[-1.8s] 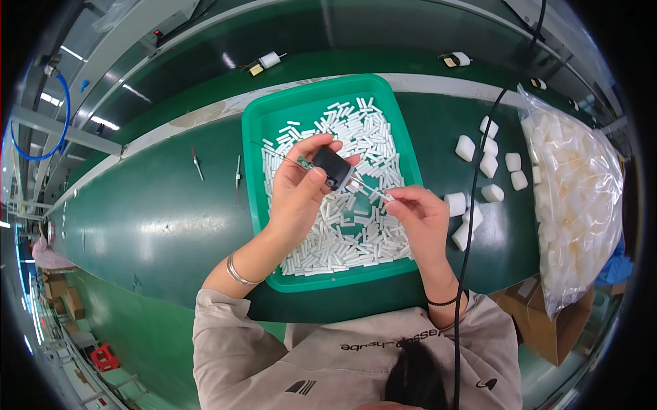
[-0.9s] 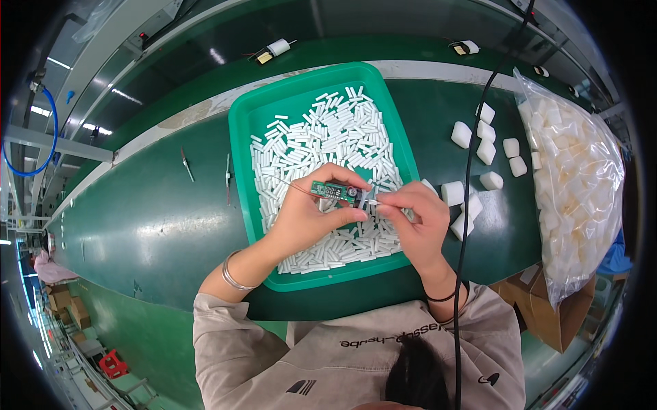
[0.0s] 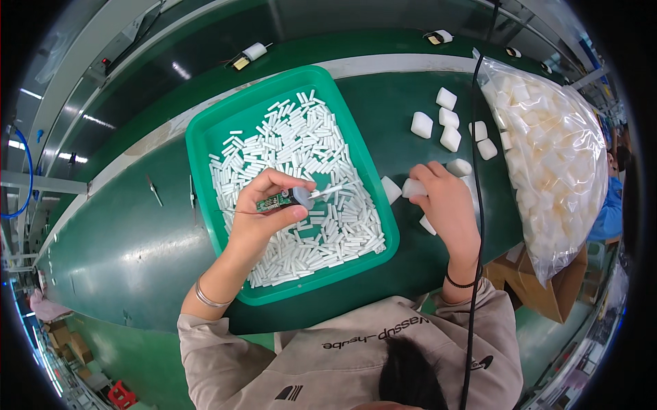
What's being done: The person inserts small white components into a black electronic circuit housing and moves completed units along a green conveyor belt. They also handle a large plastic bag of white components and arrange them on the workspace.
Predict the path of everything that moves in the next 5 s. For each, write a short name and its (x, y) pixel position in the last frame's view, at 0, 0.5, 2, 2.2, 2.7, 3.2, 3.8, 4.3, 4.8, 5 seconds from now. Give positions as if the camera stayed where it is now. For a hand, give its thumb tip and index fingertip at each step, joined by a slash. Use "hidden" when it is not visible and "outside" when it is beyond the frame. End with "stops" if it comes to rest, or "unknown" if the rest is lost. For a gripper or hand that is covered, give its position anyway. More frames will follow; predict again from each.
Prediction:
black circuit housing: (283, 201) (283, 208) (134, 117) (132, 129) (205, 69) stops
white foam block: (415, 189) (349, 210) (144, 105) (140, 117) (230, 42) stops
small white tube: (316, 194) (317, 211) hidden hidden hidden hidden hidden hidden hidden hidden
left hand: (306, 210)/(297, 185) (307, 229)/(294, 196) (140, 113)/(136, 115) (131, 121)/(114, 143) (284, 57)/(289, 48) (511, 176)/(498, 178) (523, 182)/(508, 187) (529, 187)/(517, 193) stops
right hand: (423, 200)/(415, 177) (355, 223)/(362, 193) (365, 245)/(365, 222) (436, 243)/(435, 233) (519, 177)/(524, 178) (516, 189)/(523, 193) (518, 192)/(523, 192) (524, 193)/(523, 189) (519, 194)/(526, 192) (525, 196)/(533, 190)

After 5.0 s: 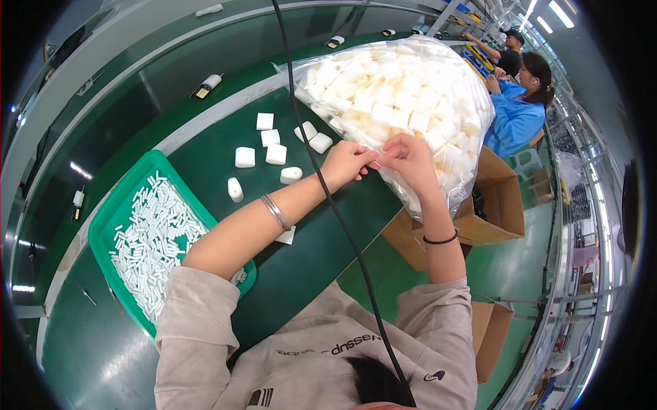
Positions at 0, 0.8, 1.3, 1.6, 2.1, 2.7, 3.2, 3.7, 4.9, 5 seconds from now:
large clear plastic bag of white foam pieces: (400, 108) (397, 110) (417, 111) (426, 113) (416, 104) (395, 107) (394, 107) (402, 113) (393, 111) (393, 111)
left hand: (377, 153)/(377, 163) (359, 166)/(351, 168) (361, 180)/(376, 171) (361, 178)/(387, 172) (319, 173)/(341, 169) (317, 161)/(327, 143) (313, 164)/(321, 145) (315, 168)/(322, 155) (334, 151)/(335, 126) (332, 155)/(332, 131)
right hand: (381, 161)/(388, 152) (403, 142)/(401, 139) (377, 156)/(380, 142) (395, 140)/(397, 128) (399, 113)/(403, 99) (327, 205)/(343, 171) (331, 145)/(372, 112) (368, 110)/(424, 78) (315, 220)/(341, 186) (312, 219)/(338, 183)

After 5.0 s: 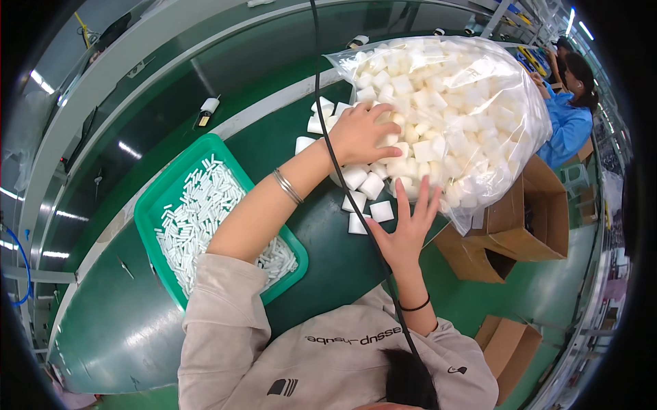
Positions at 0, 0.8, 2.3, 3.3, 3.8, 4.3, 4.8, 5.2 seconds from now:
black circuit housing: hidden (97, 174) (157, 232) (188, 247) (199, 248) (176, 235) (188, 249) (195, 250)
white foam block: hidden (297, 180) (297, 180) (297, 180) (297, 180) (291, 181) (240, 239) (237, 243)
small white tube: hidden hidden (243, 234) (240, 238) (241, 245) (221, 227) (232, 237) hidden
left hand: (395, 153)/(396, 128) (181, 164)/(178, 145) (183, 233)/(181, 214) (227, 253)/(215, 231) (242, 262)/(225, 232) (215, 237)/(208, 224) (226, 255)/(215, 233) (236, 260)/(221, 238)
right hand: (371, 216)/(400, 182) (328, 231)/(311, 213) (247, 237)/(241, 228) (246, 241)/(238, 232) (251, 251)/(243, 239) (293, 191)/(296, 166) (248, 252)/(242, 218) (250, 263)/(244, 223)

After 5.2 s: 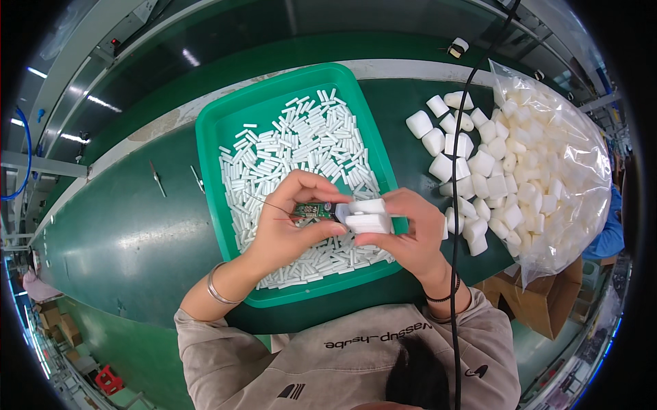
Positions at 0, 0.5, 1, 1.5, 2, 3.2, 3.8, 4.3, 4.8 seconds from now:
black circuit housing: (320, 211) (325, 219) (324, 214) (196, 66) (204, 49) stops
black circuit housing: hidden hidden hidden hidden (92, 131) (92, 131) (97, 129) (98, 105) (308, 172)
white foam block: (369, 217) (369, 224) (362, 214) (214, 60) (217, 37) stops
small white tube: hidden hidden hidden hidden hidden (346, 226) (347, 226) (347, 225) (380, 197)
left hand: (345, 232)/(336, 197) (349, 239)/(342, 213) (343, 224)/(344, 200) (195, 70)/(191, 68) (160, 103)/(145, 94) (121, 125)/(116, 127) (115, 127)/(105, 125) (107, 114)/(107, 118) (321, 195)/(315, 152)
right hand: (358, 241)/(380, 194) (355, 248)/(385, 219) (362, 224)/(368, 198) (340, 230)/(341, 206) (339, 239)/(343, 227) (354, 229)/(346, 218) (358, 228)/(350, 217) (354, 227)/(348, 217) (380, 203)/(378, 190)

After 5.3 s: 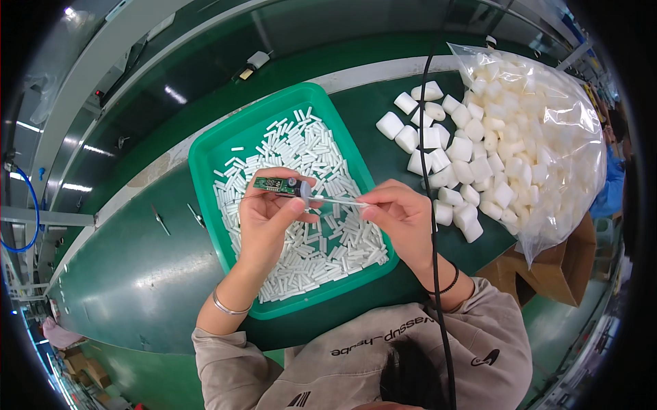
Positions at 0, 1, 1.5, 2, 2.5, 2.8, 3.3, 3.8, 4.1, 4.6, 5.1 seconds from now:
black circuit housing: (282, 187) (293, 206) (287, 211) (294, 224) (289, 227) (289, 229) (303, 232) (298, 228) (294, 232) (152, 144) (157, 138)
black circuit housing: (122, 141) (122, 141) (122, 141) (122, 141) (122, 141) (122, 141) (122, 141) (122, 141) (122, 141) (122, 141) (191, 59)
white foam block: (419, 163) (419, 163) (413, 166) (353, 223) (352, 218) (354, 223) (351, 226) (350, 221) (345, 223) (168, 136) (171, 131)
small white tube: (351, 201) (347, 206) (349, 201) (362, 219) (357, 217) (353, 220) hidden hidden hidden hidden hidden
left hand: (298, 197)/(290, 169) (325, 219)/(306, 173) (325, 220)/(315, 189) (333, 242)/(324, 209) (326, 238)/(313, 207) (326, 246)/(304, 215) (339, 249)/(327, 220) (340, 247)/(326, 216) (339, 246)/(324, 217) (162, 136)/(149, 137) (188, 94)/(188, 78)
right hand: (364, 215)/(360, 200) (404, 170)/(421, 141) (414, 175)/(418, 158) (352, 236)/(347, 212) (358, 228)/(360, 206) (358, 234)/(364, 214) (355, 244)/(380, 209) (367, 238)/(380, 209) (367, 232)/(376, 210) (340, 250)/(331, 224) (343, 249)/(339, 239)

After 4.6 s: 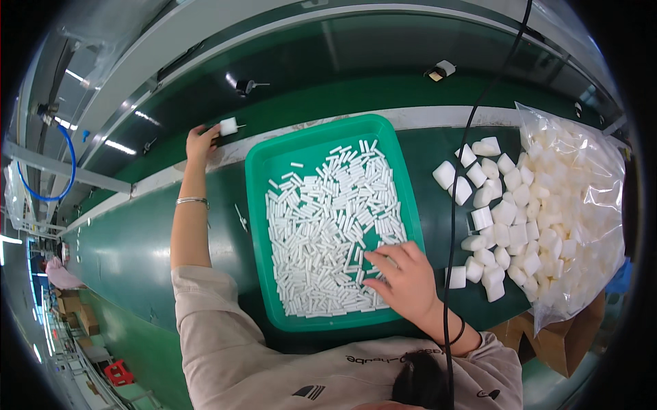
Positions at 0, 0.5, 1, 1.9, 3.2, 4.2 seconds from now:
black circuit housing: (210, 132) (219, 132) (241, 132) stops
black circuit housing: (245, 87) (265, 77) (298, 166) (336, 236) (356, 257) (345, 240)
white foam block: (228, 127) (236, 129) (255, 132) stops
white foam block: (456, 277) (456, 277) (456, 277) (456, 277) hidden (428, 242)
small white tube: hidden hidden (404, 261) hidden (383, 265) (365, 237)
left hand: (221, 125)/(207, 123) (254, 90)/(257, 74) (288, 140)/(308, 135) (352, 247)/(346, 223) (369, 277)/(370, 252) (353, 253)/(354, 229)
right hand: (375, 282)/(374, 258) (379, 283)/(378, 274) (392, 265)/(396, 253) (376, 260)/(382, 252) (389, 274)/(394, 263) (435, 247)/(435, 221)

